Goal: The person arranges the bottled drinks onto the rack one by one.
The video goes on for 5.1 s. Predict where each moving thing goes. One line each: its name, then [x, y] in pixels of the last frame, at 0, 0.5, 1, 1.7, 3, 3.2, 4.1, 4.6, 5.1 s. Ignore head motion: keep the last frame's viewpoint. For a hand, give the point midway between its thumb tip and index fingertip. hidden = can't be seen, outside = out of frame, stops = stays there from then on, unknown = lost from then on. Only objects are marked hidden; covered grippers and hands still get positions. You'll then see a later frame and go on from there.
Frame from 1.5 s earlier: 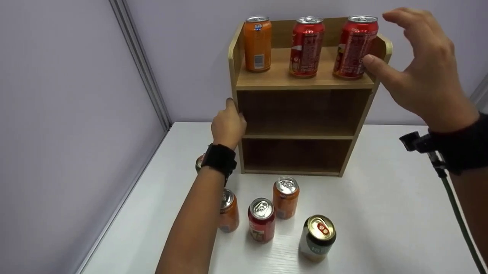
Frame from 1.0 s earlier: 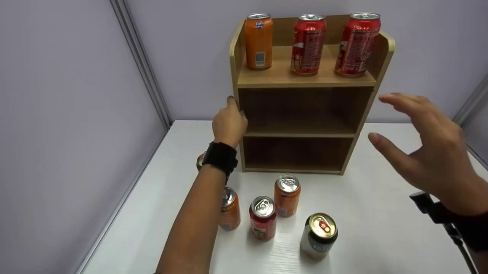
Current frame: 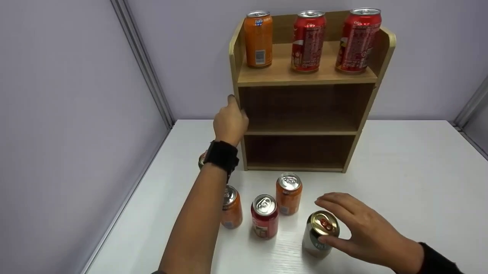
green and gold can: [320, 233] [320, 233] [320, 233] [322, 228] [289, 133] [278, 125] [266, 113] [265, 109] [264, 108]
right hand: [317, 218] [317, 225] [312, 229] [313, 223] [285, 125] [275, 119] [265, 104] [260, 101] [260, 97]

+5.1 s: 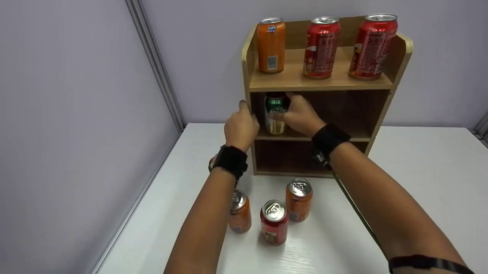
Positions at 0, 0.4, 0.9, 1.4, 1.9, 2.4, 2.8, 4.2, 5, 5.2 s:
orange Fanta can: [299, 199] [299, 199] [299, 199] [299, 199] [299, 199] [299, 199] [299, 199] [298, 200] [303, 196] [307, 188]
left hand: [249, 109] [254, 115] [248, 131] [252, 146] [255, 139] stops
right hand: [272, 102] [272, 105] [273, 104] [274, 104] [274, 103] [273, 104] [283, 103] [295, 192] [300, 189] [304, 179]

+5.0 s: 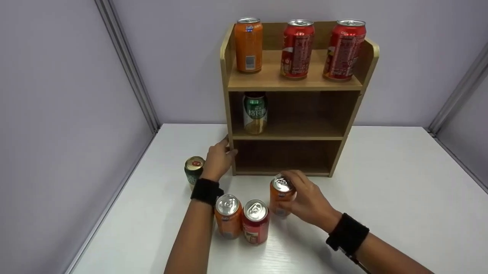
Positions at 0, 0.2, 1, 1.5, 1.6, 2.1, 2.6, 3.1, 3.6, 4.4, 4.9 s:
orange Fanta can: [282, 195] [286, 186] [295, 132] [294, 118] [295, 116] [293, 112] stops
right hand: [279, 187] [283, 178] [295, 122] [295, 107] [295, 105] [291, 101] [291, 98] [289, 98] [304, 107] [287, 152] [273, 178]

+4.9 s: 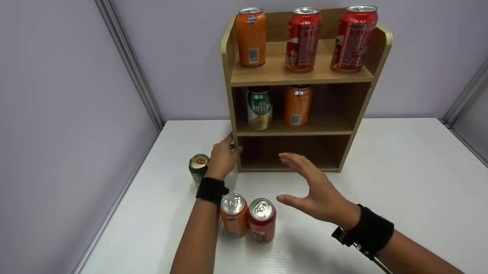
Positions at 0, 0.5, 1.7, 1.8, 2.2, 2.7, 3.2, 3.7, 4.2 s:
red cola can: [262, 220] [262, 220] [264, 218] [266, 217] [272, 204] [295, 167] [318, 138] [331, 116] [333, 108]
right hand: [279, 176] [266, 204] [260, 214] [261, 212] [269, 196] [296, 162] [316, 130] [329, 107] [334, 95]

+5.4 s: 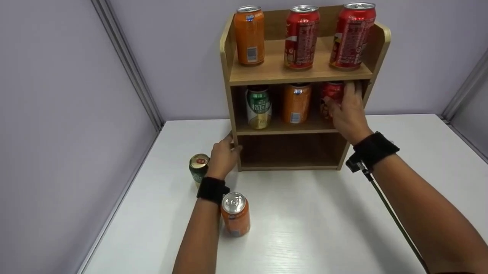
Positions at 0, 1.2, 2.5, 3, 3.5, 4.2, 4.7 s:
right hand: [333, 84] [333, 87] [287, 153] [259, 189] [240, 207] [233, 208] [239, 204]

